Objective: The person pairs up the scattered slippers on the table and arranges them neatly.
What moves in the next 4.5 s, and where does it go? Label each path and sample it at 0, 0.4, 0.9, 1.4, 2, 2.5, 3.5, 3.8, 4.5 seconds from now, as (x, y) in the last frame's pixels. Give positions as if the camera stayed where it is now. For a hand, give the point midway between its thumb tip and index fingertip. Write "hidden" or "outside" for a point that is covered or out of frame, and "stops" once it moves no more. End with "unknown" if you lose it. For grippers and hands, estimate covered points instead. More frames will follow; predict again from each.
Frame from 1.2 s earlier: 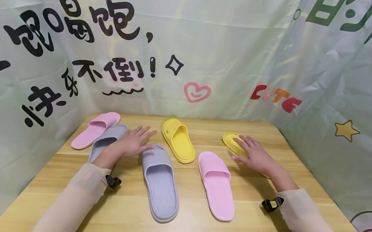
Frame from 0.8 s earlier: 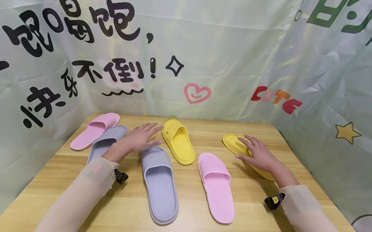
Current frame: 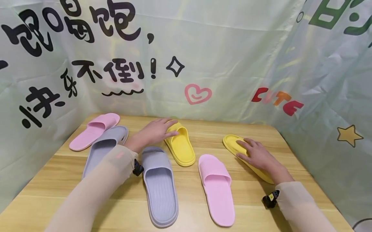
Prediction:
yellow slipper: (180, 143) (180, 143) (180, 143) (180, 143) (182, 145) (183, 147) (184, 151) (186, 151) (184, 148)
left hand: (180, 128) (186, 125) (192, 125) (193, 130) (193, 131) (197, 132) (200, 138) stops

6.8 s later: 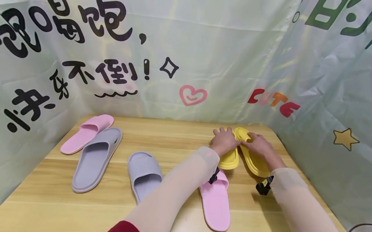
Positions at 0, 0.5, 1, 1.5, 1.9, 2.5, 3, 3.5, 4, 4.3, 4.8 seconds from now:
yellow slipper: (226, 149) (229, 153) (231, 156) stops
left hand: (240, 136) (239, 143) (239, 145) (240, 146) (238, 146) (230, 142) (218, 144) (202, 149) (193, 155) (186, 153) (171, 152)
right hand: (249, 137) (248, 140) (250, 139) (250, 140) (249, 142) (248, 141) (246, 141) (234, 144) (218, 154) (209, 162) (203, 167)

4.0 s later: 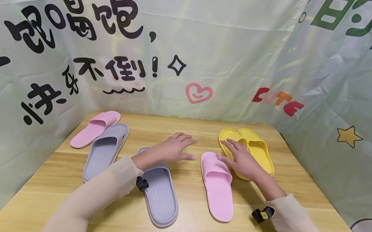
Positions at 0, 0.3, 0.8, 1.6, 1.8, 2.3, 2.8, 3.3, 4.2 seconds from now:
left hand: (199, 150) (193, 148) (179, 147) (158, 143) (152, 141) (134, 131) (123, 124) (119, 118) (111, 119)
right hand: (224, 150) (215, 157) (209, 162) (209, 165) stops

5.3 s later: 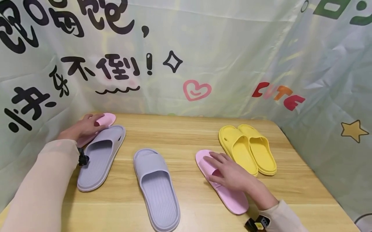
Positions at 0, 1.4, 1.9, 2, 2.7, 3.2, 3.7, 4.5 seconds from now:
pink slipper: (221, 181) (221, 176) (219, 168) (218, 167) (214, 159) (213, 154) (212, 151) (210, 150)
pink slipper: (89, 131) (87, 126) (99, 121) (103, 121) (134, 122) (153, 126) (169, 131) (179, 146)
left hand: (106, 120) (104, 111) (115, 107) (120, 108) (152, 111) (171, 113) (187, 118) (194, 132)
right hand: (209, 169) (208, 164) (207, 156) (207, 155) (205, 145) (205, 139) (205, 136) (204, 135)

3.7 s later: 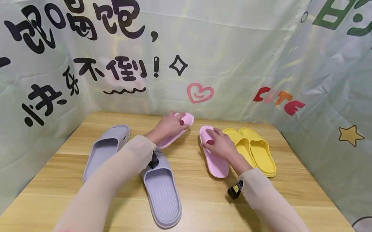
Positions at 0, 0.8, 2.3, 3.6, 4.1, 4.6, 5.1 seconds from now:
pink slipper: (173, 131) (183, 146) (193, 156) stops
left hand: (191, 119) (197, 133) (200, 143) (198, 147) (194, 143) (178, 142) (160, 143)
right hand: (207, 136) (207, 136) (211, 140) (211, 142) (205, 142) (191, 148) (175, 156)

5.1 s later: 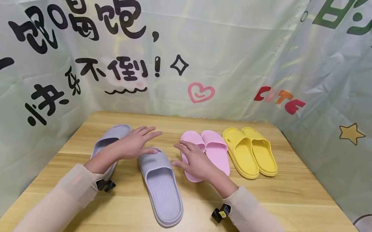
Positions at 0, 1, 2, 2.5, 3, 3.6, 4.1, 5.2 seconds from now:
lavender-gray slipper: (161, 186) (161, 186) (163, 188) (165, 188) (166, 188) (167, 186) (167, 180) (163, 158)
lavender-gray slipper: (108, 153) (108, 153) (107, 153) (108, 154) (109, 155) (108, 155) (109, 154) (118, 151)
left hand: (162, 142) (138, 139) (126, 138) (126, 139) (126, 140) (126, 141) (126, 140) (136, 136)
right hand: (176, 155) (155, 171) (152, 173) (150, 178) (149, 177) (151, 176) (152, 169) (152, 143)

